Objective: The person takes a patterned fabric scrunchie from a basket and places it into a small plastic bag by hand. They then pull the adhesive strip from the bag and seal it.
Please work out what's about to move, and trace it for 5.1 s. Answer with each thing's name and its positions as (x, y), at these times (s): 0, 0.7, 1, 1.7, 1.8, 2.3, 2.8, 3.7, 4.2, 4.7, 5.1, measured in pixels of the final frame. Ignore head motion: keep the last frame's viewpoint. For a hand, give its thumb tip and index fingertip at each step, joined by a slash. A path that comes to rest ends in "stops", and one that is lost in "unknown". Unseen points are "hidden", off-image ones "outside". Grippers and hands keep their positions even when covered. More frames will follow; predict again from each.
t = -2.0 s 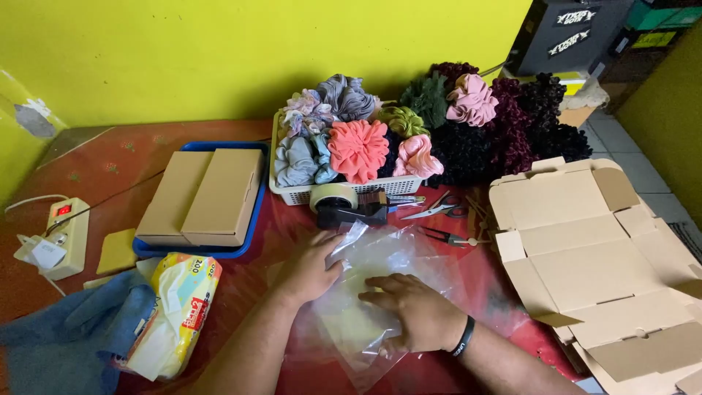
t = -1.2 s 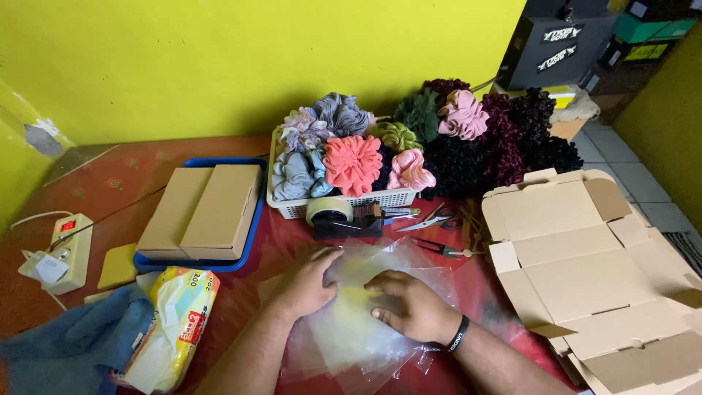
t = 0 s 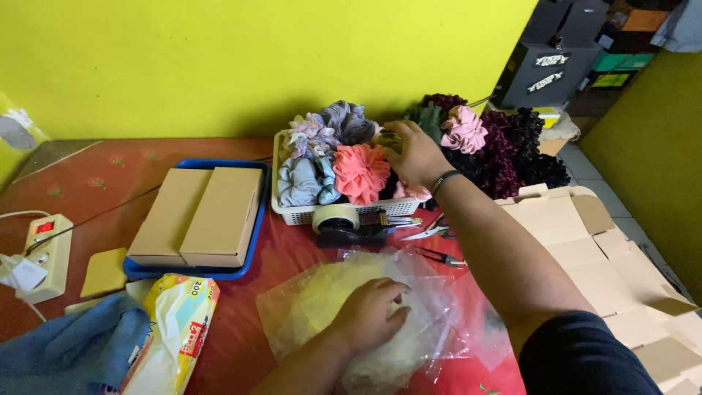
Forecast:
pastel patterned fabric scrunchie: (310, 135) (297, 144) (340, 118) (367, 249) (366, 241) (389, 254) (361, 248) (374, 253) (395, 272) stops
black thread snips: (441, 258) hidden hidden hidden hidden (441, 261) (440, 242) (427, 251) (431, 256) (434, 266) (440, 255)
left hand: (408, 310)/(410, 290) (411, 317)/(417, 296) (409, 314)/(415, 292) (382, 272)/(382, 261) (374, 271)/(378, 270) (398, 282)/(401, 286) (364, 281)/(368, 278) (379, 276)/(384, 282) (394, 296)/(388, 298) (399, 286)/(399, 267) (390, 285)/(385, 260)
right hand: (383, 149)/(385, 126) (303, 166)/(307, 147) (329, 131)/(323, 130) (424, 255)/(422, 252) (440, 255)/(438, 250) (450, 271)/(447, 261) (435, 253)/(432, 244) (426, 255)/(427, 251) (434, 251)/(433, 254) (430, 273)/(421, 260) (437, 260)/(432, 249)

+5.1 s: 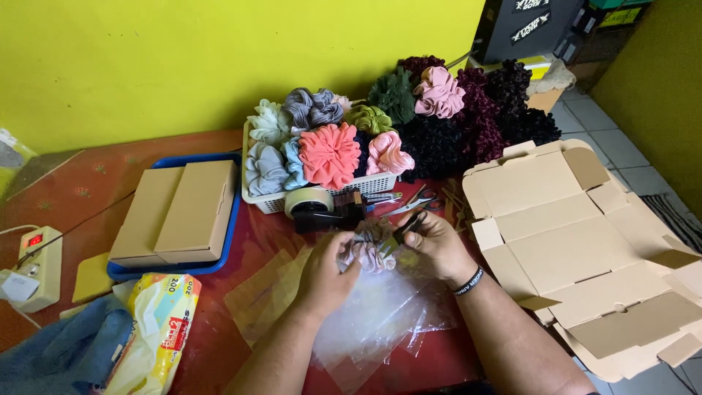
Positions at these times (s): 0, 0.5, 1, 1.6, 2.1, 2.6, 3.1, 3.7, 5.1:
pastel patterned fabric scrunchie: (370, 248) (374, 250) (367, 258) (371, 260) (366, 256) (359, 245) (363, 232) (368, 257) (367, 254)
black thread snips: (407, 228) (416, 223) (405, 235) (410, 227) (410, 233) (410, 227) (400, 248) (403, 240) (407, 236)
left hand: (357, 263)/(351, 238) (361, 271)/(362, 254) (346, 240)/(350, 243) (363, 260)/(361, 246) (336, 235)/(351, 248) (319, 242)/(335, 232) (352, 264)/(353, 223) (369, 263)/(359, 246) (349, 251)/(355, 236)
right hand: (403, 233)/(399, 222) (414, 220)/(411, 217) (385, 239)/(372, 221) (401, 224)/(386, 217) (394, 251)/(385, 236) (398, 233)/(394, 222) (372, 263)/(376, 229) (385, 246)/(377, 237) (383, 243)/(378, 236)

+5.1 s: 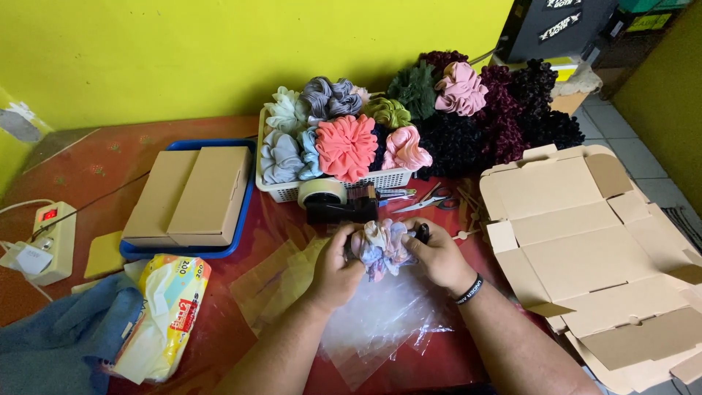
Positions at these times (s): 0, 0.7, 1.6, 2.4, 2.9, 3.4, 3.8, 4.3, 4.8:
pastel patterned fabric scrunchie: (381, 248) (381, 250) (380, 250) (384, 233) (371, 244) (377, 248) (380, 240) (383, 227) (375, 233)
black thread snips: (421, 233) (423, 230) (423, 230) (431, 225) (425, 228) (412, 248) (431, 224) (457, 213) (437, 218)
left hand: (363, 244)/(369, 230) (363, 254)/(366, 231) (364, 248)/(365, 231) (381, 255)/(363, 213) (362, 265)/(358, 220) (365, 268)/(367, 227) (366, 252)/(357, 225) (343, 237)/(337, 223) (345, 228)/(348, 226)
right hand: (397, 238)/(392, 231) (396, 235)/(395, 228) (399, 232)/(396, 227) (410, 224)/(407, 223) (409, 238)/(397, 217) (385, 261)/(382, 231) (412, 226)/(406, 227) (441, 206)/(433, 212) (424, 215)/(419, 217)

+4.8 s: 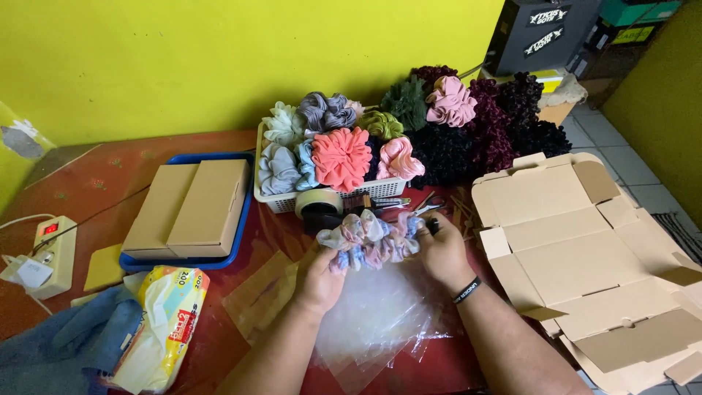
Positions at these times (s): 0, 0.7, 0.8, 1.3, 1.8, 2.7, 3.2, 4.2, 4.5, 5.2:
pastel patterned fabric scrunchie: (371, 240) (373, 263) (374, 264) (359, 264) (365, 254) (375, 252) (369, 262) (377, 272) stops
black thread snips: (432, 226) (410, 245) (407, 247) (399, 257) (426, 234) (417, 238) (411, 251) (416, 248) (422, 241) (413, 245)
left hand: (341, 235)/(344, 233) (367, 263)/(376, 247) (370, 265)/(376, 251) (380, 270)/(375, 240) (381, 272)/(369, 253) (354, 251)/(362, 243) (359, 252)/(358, 242) (347, 257)/(347, 254) (351, 259)/(349, 249) (358, 255)/(354, 244)
right hand: (419, 223)/(414, 225) (392, 244)/(388, 236) (388, 248)/(385, 237) (379, 265)/(374, 247) (434, 219)/(414, 220) (392, 236)/(386, 238) (387, 257)/(388, 235) (396, 259)/(391, 255) (396, 257)/(394, 239) (384, 263)/(384, 238)

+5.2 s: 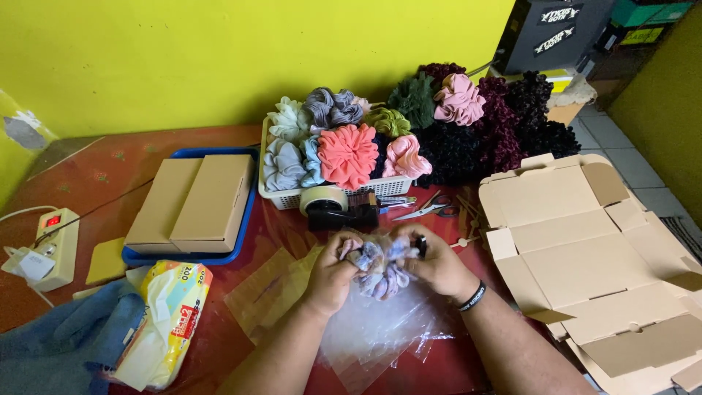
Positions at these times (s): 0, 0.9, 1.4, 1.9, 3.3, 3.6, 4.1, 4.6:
pastel patterned fabric scrunchie: (381, 267) (391, 258) (377, 261) (380, 250) (434, 207) (441, 202) (429, 208) (421, 212)
black thread snips: (420, 245) (444, 227) (417, 248) hidden (460, 227) (467, 222) (457, 223) (449, 228)
small clear plastic bag: (263, 298) (263, 298) (263, 298) (263, 298) (300, 300) (375, 281) (368, 297) hidden
left hand: (363, 254)/(360, 242) (361, 270)/(368, 246) (368, 260)/(367, 238) (377, 250)/(372, 235) (247, 276)/(256, 258) (339, 278)/(339, 268) (404, 375)/(384, 300) (358, 290)/(336, 252)
right hand: (390, 262)/(390, 237) (417, 223)/(420, 222) (394, 251)/(397, 215) (390, 274)/(385, 249) (440, 223)/(440, 212) (444, 219)/(446, 207) (430, 222)/(434, 209) (422, 224)/(430, 217)

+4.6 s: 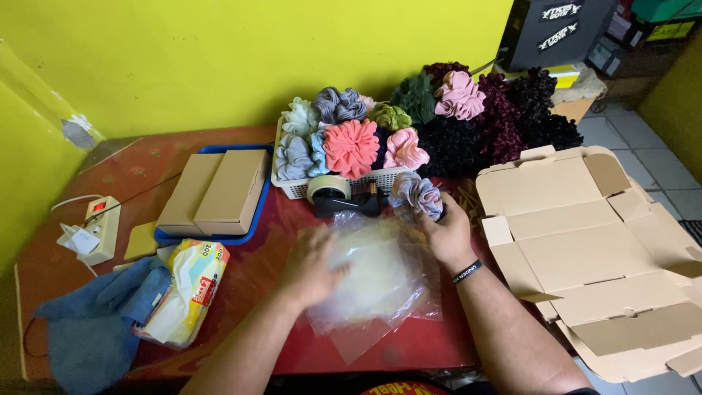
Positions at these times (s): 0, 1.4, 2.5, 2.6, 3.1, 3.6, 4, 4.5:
pastel patterned fabric scrunchie: (416, 196) (367, 227) (366, 237) (366, 237) (366, 241) (373, 237) (365, 232) (366, 230)
black thread snips: (442, 211) (427, 215) (409, 229) (409, 229) (405, 231) (411, 229) (409, 228) (416, 229)
left hand: (353, 265)/(336, 232) (329, 228)/(326, 210) (350, 243)/(351, 219) (351, 243)/(352, 220) (359, 240)/(357, 224) (369, 247)/(366, 233) (356, 244)/(351, 218) (338, 225)/(340, 214)
right hand: (417, 207)/(424, 201) (408, 224)/(403, 212) (388, 232)/(389, 227) (388, 231)/(389, 227) (383, 235)/(384, 217) (391, 233)/(394, 225) (385, 231)/(390, 214) (397, 231)/(401, 228)

